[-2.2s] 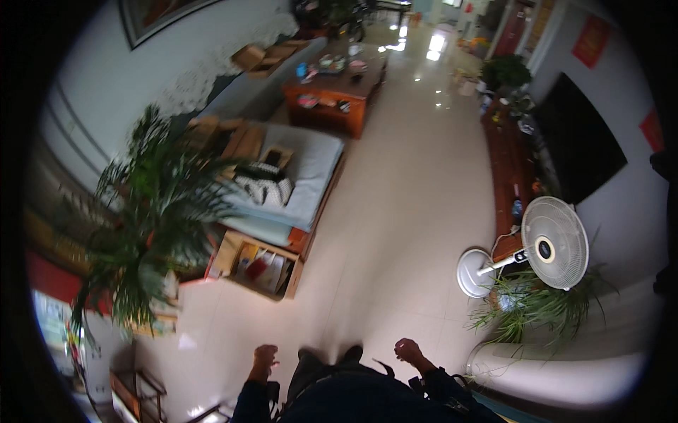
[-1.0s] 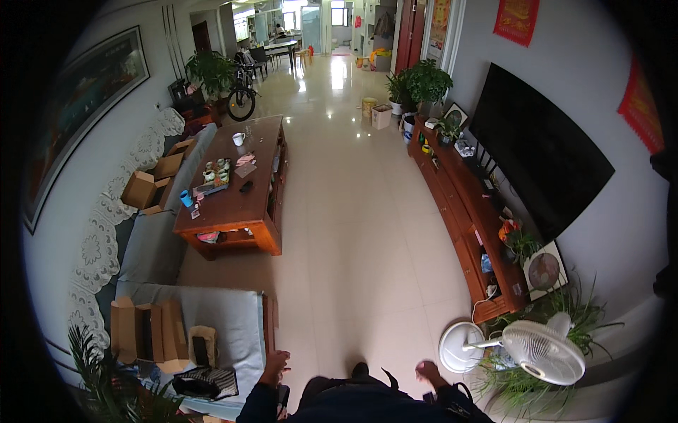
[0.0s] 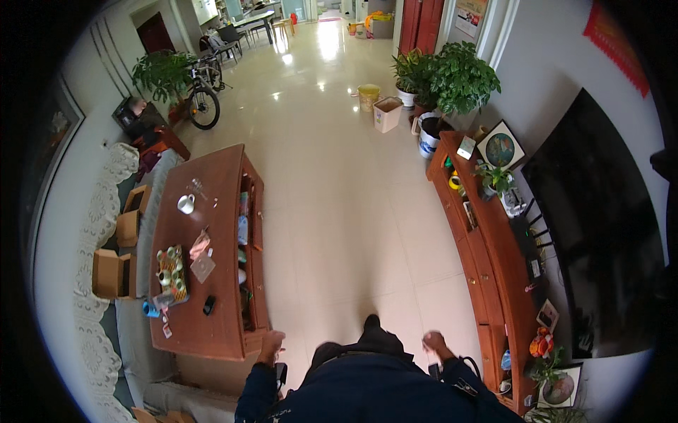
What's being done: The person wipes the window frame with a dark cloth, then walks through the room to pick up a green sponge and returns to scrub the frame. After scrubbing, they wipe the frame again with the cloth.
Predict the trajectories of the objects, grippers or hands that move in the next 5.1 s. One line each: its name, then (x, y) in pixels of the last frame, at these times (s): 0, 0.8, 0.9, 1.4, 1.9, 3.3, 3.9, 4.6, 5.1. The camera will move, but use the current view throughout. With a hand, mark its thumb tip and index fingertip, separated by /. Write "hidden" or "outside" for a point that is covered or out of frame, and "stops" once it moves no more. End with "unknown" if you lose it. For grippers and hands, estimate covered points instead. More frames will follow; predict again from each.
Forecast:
left hand: (282, 334)/(284, 334) (282, 160)/(283, 163) (283, 149)/(285, 152) (283, 109)/(284, 113) (291, 70)/(292, 72) (303, 34)/(303, 35) (309, 21)/(309, 23) (319, 16)/(319, 17) (326, 14)/(326, 15)
right hand: (422, 341)/(423, 345) (392, 215)/(392, 219) (388, 199)/(388, 202) (357, 91)/(358, 93) (357, 97)/(358, 98) (342, 24)/(342, 25) (344, 30)/(344, 30) (346, 19)/(346, 20) (349, 21)/(350, 22)

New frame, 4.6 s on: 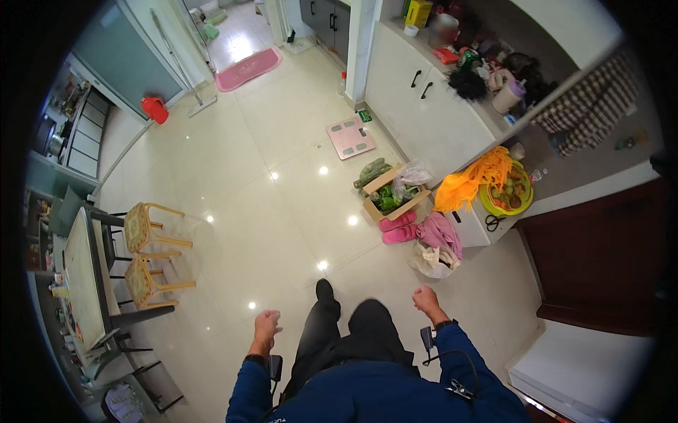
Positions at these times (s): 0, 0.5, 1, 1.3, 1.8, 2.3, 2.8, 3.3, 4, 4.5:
green sponge: (364, 115) (364, 115) (364, 115) (364, 115) (367, 121) (357, 111) (329, 99) (317, 134) (388, 407) hidden
left hand: (279, 315)/(280, 313) (271, 202)/(269, 200) (295, 136)/(296, 130) (286, 124)/(285, 120) (284, 119)/(281, 118) (290, 122)/(292, 119) (314, 112)/(317, 113) (310, 128)/(319, 124) (435, 375)/(437, 376) outside
right hand: (413, 294)/(414, 295) (389, 214)/(392, 217) (367, 125)/(372, 125) (367, 121)/(373, 120) (365, 126)/(373, 125) (360, 113)/(357, 119) (338, 102)/(325, 108) (336, 135)/(318, 129) (395, 408)/(399, 394) (308, 412)/(304, 407)

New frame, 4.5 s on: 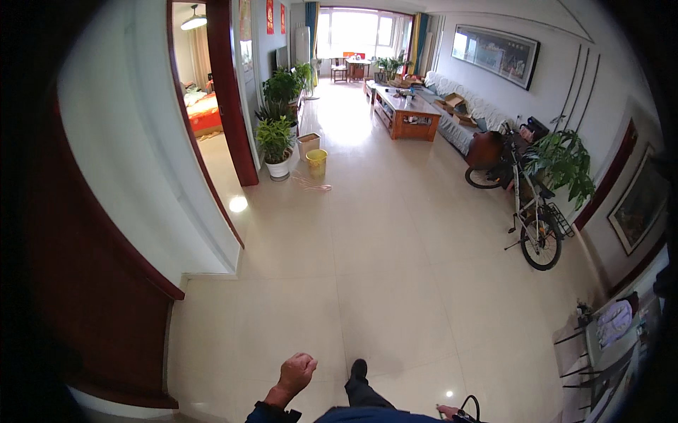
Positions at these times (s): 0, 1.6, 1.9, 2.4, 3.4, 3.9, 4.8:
green sponge: hidden (396, 144) (387, 121) (377, 98) (359, 67) (353, 61) (354, 56)
left hand: (314, 363)/(313, 363) (359, 110)/(359, 112) (360, 98)/(360, 99) (354, 88)/(354, 89) (353, 69)/(352, 70) (352, 62)/(353, 63) (354, 58)/(355, 60)
right hand: (438, 408)/(439, 412) (391, 142)/(394, 147) (397, 143)/(398, 148) (375, 98)/(377, 101) (357, 69)/(359, 68) (354, 62)/(355, 61) (354, 57)/(355, 55)

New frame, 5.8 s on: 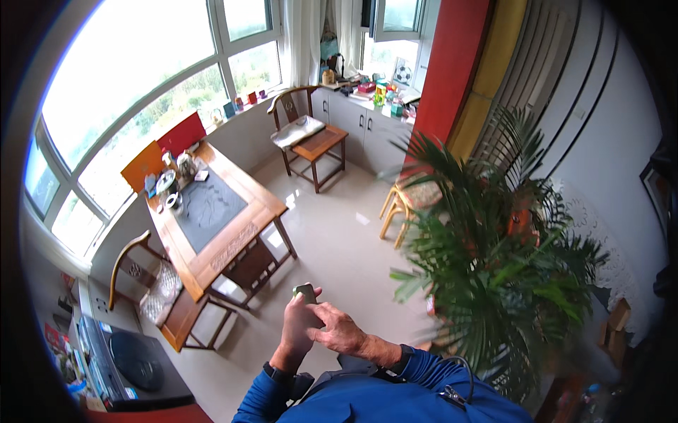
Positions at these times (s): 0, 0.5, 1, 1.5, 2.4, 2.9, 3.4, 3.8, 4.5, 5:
green sponge: (305, 294) (289, 167) (317, 97) (340, 68) (374, 39) (375, 35) stops
left hand: (296, 295)/(315, 288) (280, 156)/(293, 156) (312, 89)/(321, 93) (338, 62)/(344, 65) (374, 43)/(376, 35) (375, 39)/(376, 30) stops
right hand: (307, 331)/(305, 305) (311, 165)/(316, 154) (367, 77)/(377, 73) (377, 41)/(391, 36) (385, 29)/(399, 28) stops

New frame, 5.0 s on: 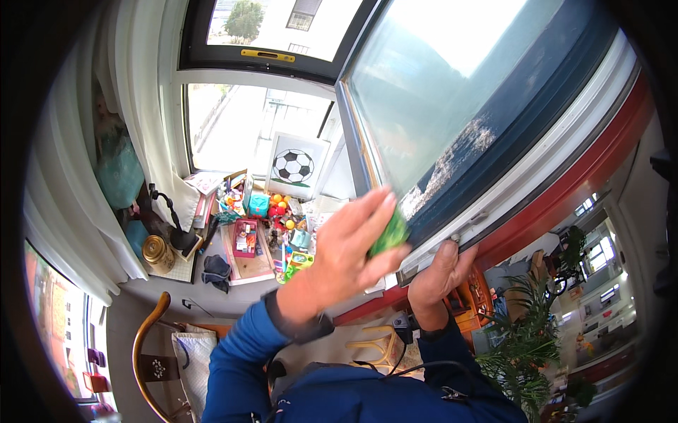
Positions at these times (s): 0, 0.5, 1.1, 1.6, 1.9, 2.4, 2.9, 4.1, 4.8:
green sponge: (388, 232) (381, 256) (387, 256) (414, 210) (424, 195) (401, 240) (430, 193) (471, 178) (409, 238)
dark-framed casement window sash: (461, 106) (463, 105) (462, 109) (463, 101) (462, 96) (466, 93) (467, 89) (432, 88) (468, 97)
left hand: (395, 253)/(388, 200) (398, 262)/(392, 214) (405, 267)/(403, 212) (410, 246)/(407, 188) (412, 237)/(410, 182) (424, 238)/(426, 177) (424, 233)/(426, 172) (470, 222)/(458, 147) (409, 264)/(404, 211)

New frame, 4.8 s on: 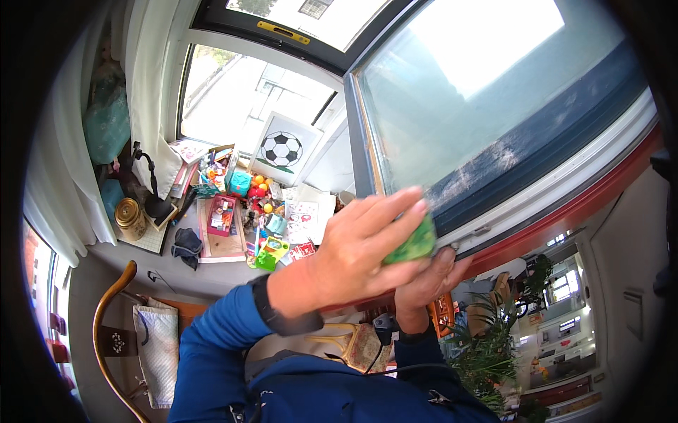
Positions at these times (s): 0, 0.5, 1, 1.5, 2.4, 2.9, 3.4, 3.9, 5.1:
green sponge: (411, 239) (397, 241) (398, 245) (445, 203) (387, 229) (404, 222) (461, 204) (488, 178) (352, 261)
dark-framed casement window sash: (487, 116) (480, 121) (485, 116) (489, 108) (484, 119) (484, 125) (500, 113) (505, 104) (479, 124)
left hand: (404, 265)/(414, 212) (393, 263)/(403, 214) (415, 254)/(429, 195) (424, 241)/(438, 181) (388, 252)/(411, 196) (389, 245)/(415, 195) (433, 236)/(456, 178) (475, 208)/(494, 146) (365, 276)/(363, 235)
right hand: (449, 250)/(467, 224) (454, 254)/(473, 226) (450, 253)/(470, 225) (448, 255)/(469, 227) (455, 265)/(483, 242) (455, 271)/(485, 258) (445, 257)/(466, 236) (439, 254)/(465, 226) (448, 247)/(464, 221)

